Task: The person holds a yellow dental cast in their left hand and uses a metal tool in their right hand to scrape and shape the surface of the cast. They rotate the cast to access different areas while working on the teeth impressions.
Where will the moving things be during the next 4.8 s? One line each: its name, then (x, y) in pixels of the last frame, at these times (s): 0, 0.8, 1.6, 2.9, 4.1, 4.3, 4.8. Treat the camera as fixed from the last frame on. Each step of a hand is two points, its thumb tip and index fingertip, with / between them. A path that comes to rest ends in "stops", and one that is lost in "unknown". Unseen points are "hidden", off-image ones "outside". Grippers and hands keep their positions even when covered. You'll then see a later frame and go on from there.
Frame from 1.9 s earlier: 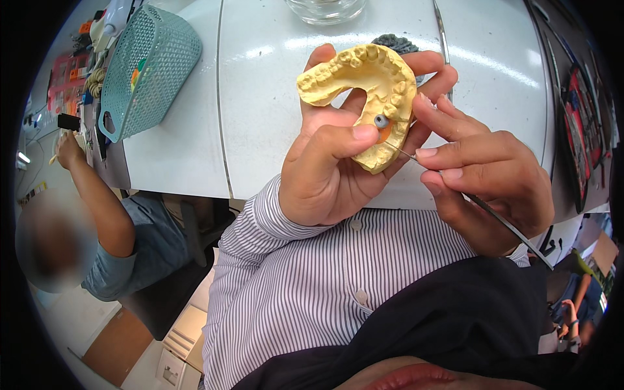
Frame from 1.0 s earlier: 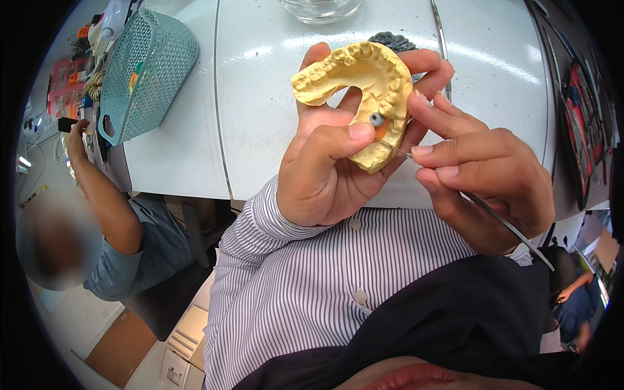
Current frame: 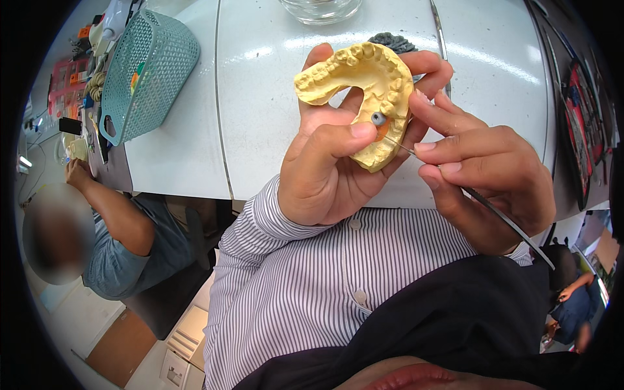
yellow dental cast: (373, 86) (371, 86) (352, 96) (407, 143) stops
flat-handled metal scalpel: (471, 192) (470, 194) (556, 135) (508, 199) (494, 208) stops
left hand: (367, 123)/(335, 28) (361, 122)/(359, 29) (392, 140)/(301, 31) (398, 178)/(400, 70) (393, 182)/(395, 90) (393, 180)/(393, 89) (394, 181)/(398, 90)
right hand: (436, 175)/(453, 173) (432, 175)/(453, 172) (551, 100)/(540, 107) (448, 194)/(467, 180) (442, 200)/(465, 189) unknown

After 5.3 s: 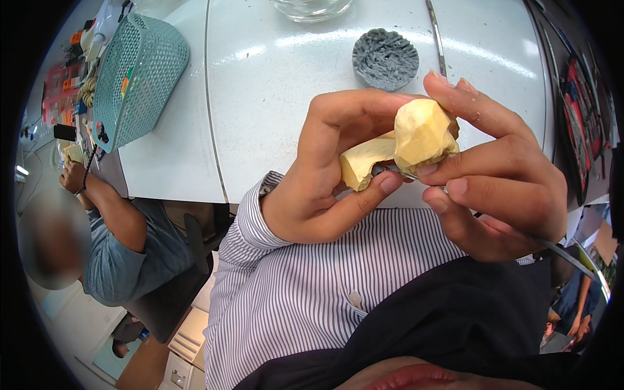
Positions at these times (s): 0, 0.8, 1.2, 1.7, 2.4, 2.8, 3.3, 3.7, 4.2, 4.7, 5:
yellow dental cast: (407, 143) (411, 141) (409, 130) (401, 106) (409, 166) (395, 155) stops
flat-handled metal scalpel: (492, 218) (499, 219) (528, 199) (568, 123) (505, 212) (498, 196) (514, 195) (501, 196) (503, 207) stops
left hand: (392, 182)/(392, 89) (400, 180)/(400, 95) (391, 168)/(387, 91) (380, 144)/(374, 98) (377, 150)/(399, 87) (378, 154)/(389, 88) (384, 154)/(399, 94) (376, 148)/(397, 99) (378, 155)/(397, 101) stops
right hand: (446, 191)/(471, 189) (455, 187)/(471, 185) (491, 183)/(519, 169) (554, 138)/(566, 110) (460, 171)/(488, 172) (444, 167)/(468, 164) (453, 169)/(469, 165) (447, 168)/(467, 163) (450, 175)/(477, 171) (447, 171)/(473, 168) (445, 169)/(470, 166)

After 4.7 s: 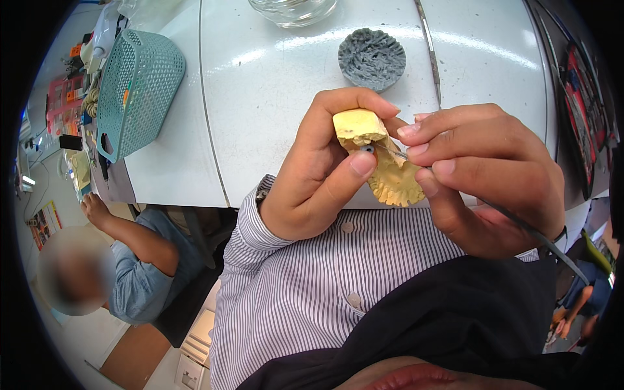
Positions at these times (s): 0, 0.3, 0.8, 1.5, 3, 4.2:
yellow dental cast: (382, 161) (380, 160) (382, 160) (385, 163) (354, 177) (363, 183)
flat-handled metal scalpel: (492, 206) (490, 205) (492, 206) (495, 210) hidden (482, 181)
left hand: (366, 158)/(382, 100) (362, 156)/(381, 101) (364, 157)/(382, 101) (369, 158)/(385, 102) (317, 121)/(379, 102) (354, 124)/(392, 127)
right hand: (435, 170)/(454, 168) (433, 168)/(451, 165) (433, 170)/(455, 166) (435, 169)/(457, 172) (576, 111)/(564, 92) (418, 176)/(423, 156)

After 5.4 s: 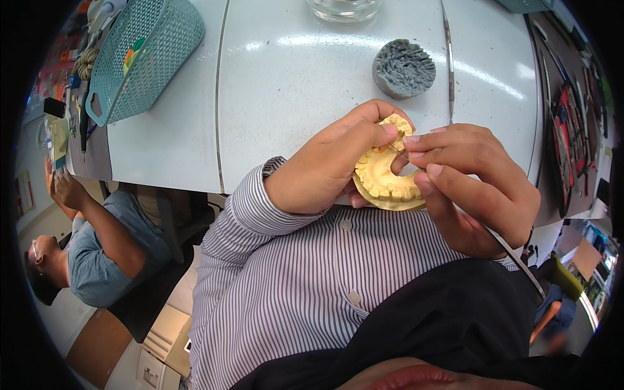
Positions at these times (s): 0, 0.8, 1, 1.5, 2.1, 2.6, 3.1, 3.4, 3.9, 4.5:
yellow dental cast: (380, 171) (380, 176) (379, 177) (380, 180) (379, 189) (379, 189) (371, 191) (363, 214) (375, 244) (403, 234)
flat-handled metal scalpel: (480, 222) (484, 233) (484, 234) (490, 235) (501, 211) (501, 210) (543, 161) (566, 147) (491, 119) (518, 77)
left hand: (385, 128)/(403, 132) (386, 134)/(405, 134) (385, 134)/(404, 134) (388, 136)/(405, 138) (389, 139)/(409, 146) (390, 139)/(410, 146) (385, 132)/(414, 156) (389, 129)/(428, 174) (412, 189)/(435, 176) (427, 272)/(437, 139)
right hand: (421, 173)/(426, 165) (432, 187)/(441, 181) (430, 188)/(439, 181) (435, 187)/(444, 183) (442, 185)/(454, 183) (441, 184)/(453, 182) (523, 151)/(527, 140) (561, 134)/(558, 117) (505, 109)/(497, 85) (457, 89)/(468, 83)

